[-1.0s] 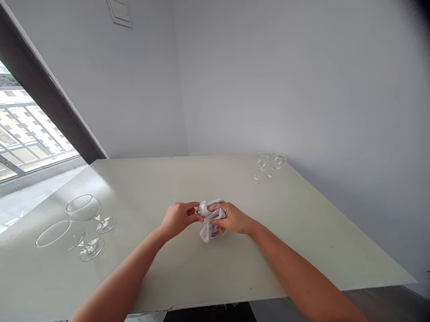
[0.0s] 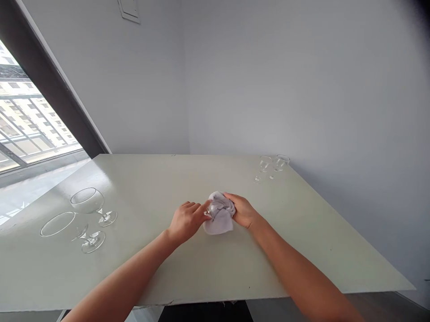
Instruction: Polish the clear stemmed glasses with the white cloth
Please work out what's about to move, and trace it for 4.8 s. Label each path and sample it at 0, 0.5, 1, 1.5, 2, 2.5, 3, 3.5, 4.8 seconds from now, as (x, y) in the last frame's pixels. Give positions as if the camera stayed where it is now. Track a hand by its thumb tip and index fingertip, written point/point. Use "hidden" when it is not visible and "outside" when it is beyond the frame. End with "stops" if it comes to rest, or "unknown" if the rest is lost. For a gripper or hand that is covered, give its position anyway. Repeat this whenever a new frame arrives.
white cloth: (219, 215) (217, 196) (213, 210) (204, 227) (200, 215) (207, 221) (213, 221) (214, 221) (207, 224)
clear stemmed glass: (214, 210) (206, 202) (197, 192) (198, 201) (186, 201) (173, 188) (207, 189) (252, 171) (253, 167)
left hand: (207, 214)/(210, 204) (204, 202)/(213, 215) (201, 199)/(204, 194) (204, 206)/(203, 195) (192, 195)/(197, 200) (181, 187)/(173, 181) (213, 213)/(198, 187) (211, 221)/(214, 209) (180, 200)/(180, 190)
right hand: (222, 193)/(217, 201) (215, 209)/(207, 199) (217, 200)/(212, 202) (203, 213)/(202, 218) (203, 230)/(192, 229) (209, 211)/(206, 205) (209, 193)/(207, 194) (246, 175)/(245, 178) (251, 188)/(253, 184)

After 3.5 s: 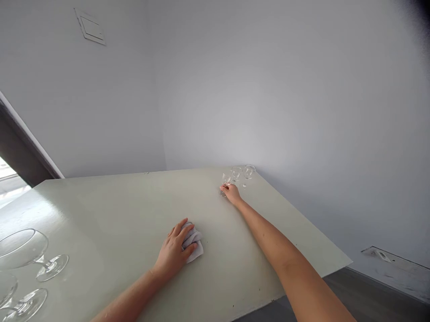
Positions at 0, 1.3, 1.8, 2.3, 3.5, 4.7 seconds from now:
white cloth: (193, 242) (186, 247) (186, 247) (182, 244) (186, 231) (196, 241)
clear stemmed glass: (30, 251) (30, 251) (30, 251) hidden (176, 216) (183, 241)
left hand: (191, 242)/(193, 228) (153, 227)/(153, 214) unknown
right hand: (222, 187)/(221, 190) (227, 199)/(229, 196) (210, 210)/(209, 210) (180, 262)/(175, 252) (187, 218)/(184, 216) (200, 242)/(197, 242)

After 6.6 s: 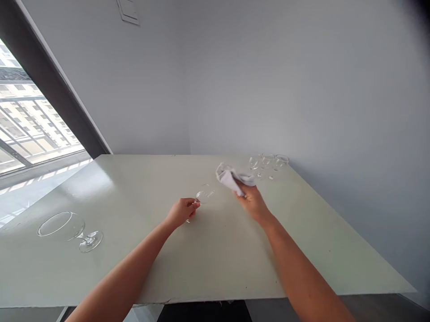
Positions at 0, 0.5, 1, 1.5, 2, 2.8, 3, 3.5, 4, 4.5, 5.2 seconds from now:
white cloth: (233, 181) (218, 203) (212, 192) (207, 198) (198, 227) (202, 207) (210, 216) (203, 234) (209, 238) (209, 241) (207, 242)
clear stemmed glass: (203, 196) (216, 212) (209, 195) (207, 197) (202, 204) (187, 198) (191, 197) (175, 191) (204, 187) (241, 167) (238, 167)
left hand: (199, 205)/(196, 213) (209, 217)/(210, 213) (204, 205)/(205, 193) (206, 208)/(202, 197) (208, 212)/(204, 197) (193, 196)/(193, 198) (196, 197)/(198, 199) (188, 193)/(173, 186) (209, 212)/(196, 189) (215, 223)/(217, 215) (195, 202)/(197, 194)
right hand: (232, 194)/(227, 181) (222, 197)/(217, 203) (220, 197)/(211, 190) (216, 201)/(208, 199) (207, 217)/(202, 221) (207, 222)/(199, 219) (209, 215)/(205, 206) (205, 217)/(205, 219) (204, 196)/(201, 193) (235, 173)/(235, 172) (207, 214)/(216, 219)

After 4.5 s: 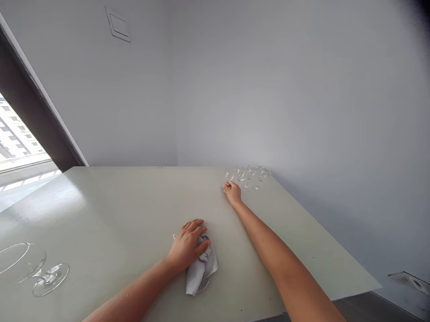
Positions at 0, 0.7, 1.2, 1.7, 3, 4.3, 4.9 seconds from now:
white cloth: (201, 263) (198, 265) (200, 249) (213, 244) (203, 248) (212, 243) (210, 241)
clear stemmed glass: (26, 266) (26, 266) (26, 266) hidden (199, 220) (199, 236) (200, 232)
left hand: (206, 241)/(207, 232) (185, 220)/(187, 211) (56, 278)/outside unknown
right hand: (224, 185)/(224, 184) (198, 232)/(207, 236) (206, 225)/(209, 231) (216, 212)/(214, 216) (204, 226)/(201, 228) (211, 243)/(211, 245) (213, 242)/(212, 244)

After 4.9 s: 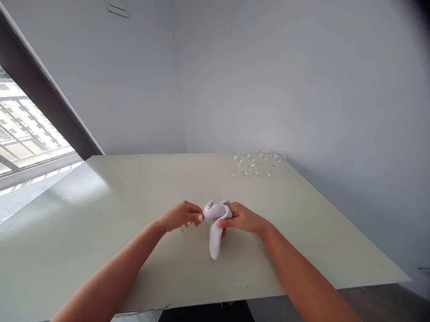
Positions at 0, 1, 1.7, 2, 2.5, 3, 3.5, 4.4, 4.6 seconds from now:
white cloth: (216, 223) (217, 212) (210, 199) (217, 210) (207, 210) (205, 226) (207, 204) (210, 235) (211, 234)
clear stemmed glass: (207, 215) (208, 210) (207, 205) (213, 206) (208, 198) (197, 202) (188, 195) (178, 190) (186, 196)
left hand: (204, 216)/(201, 221) (203, 213)/(199, 219) (203, 214)/(198, 218) (206, 212)/(208, 200) (204, 208)/(202, 192) (203, 205)/(201, 191) (193, 193)/(195, 195) (193, 198)/(172, 182) (198, 203)/(179, 186)
right hand: (220, 224)/(219, 226) (221, 217)/(217, 215) (209, 215)/(201, 205) (227, 190)/(222, 198) (210, 208)/(202, 205) (210, 207)/(204, 214) (210, 217)/(206, 209) (209, 210)/(209, 218) (216, 205)/(213, 202)

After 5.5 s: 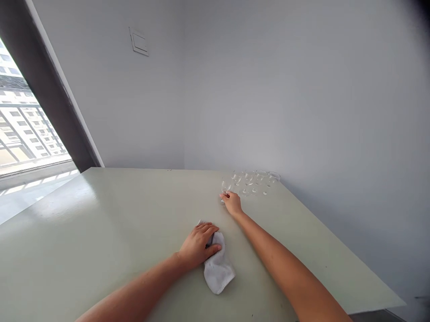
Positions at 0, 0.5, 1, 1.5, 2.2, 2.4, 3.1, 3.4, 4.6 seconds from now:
white cloth: (216, 262) (215, 262) (216, 250) (209, 246) (196, 222) (199, 206) (95, 204) outside (208, 247)
left hand: (220, 248)/(221, 231) (209, 234)/(217, 227) (206, 233)/(210, 230) (205, 224)/(210, 219) (212, 229)/(205, 213) (210, 216)/(208, 201) (113, 201)/(105, 196) (33, 241)/(18, 237) (191, 227)/(189, 216)
right hand: (221, 195)/(221, 195) (225, 195)/(227, 195) (219, 274)/(214, 250) (242, 256)/(232, 252) (217, 242)/(217, 251) (216, 240)/(213, 247) (217, 242)/(217, 251) (217, 244)/(216, 251) (201, 270)/(198, 241)

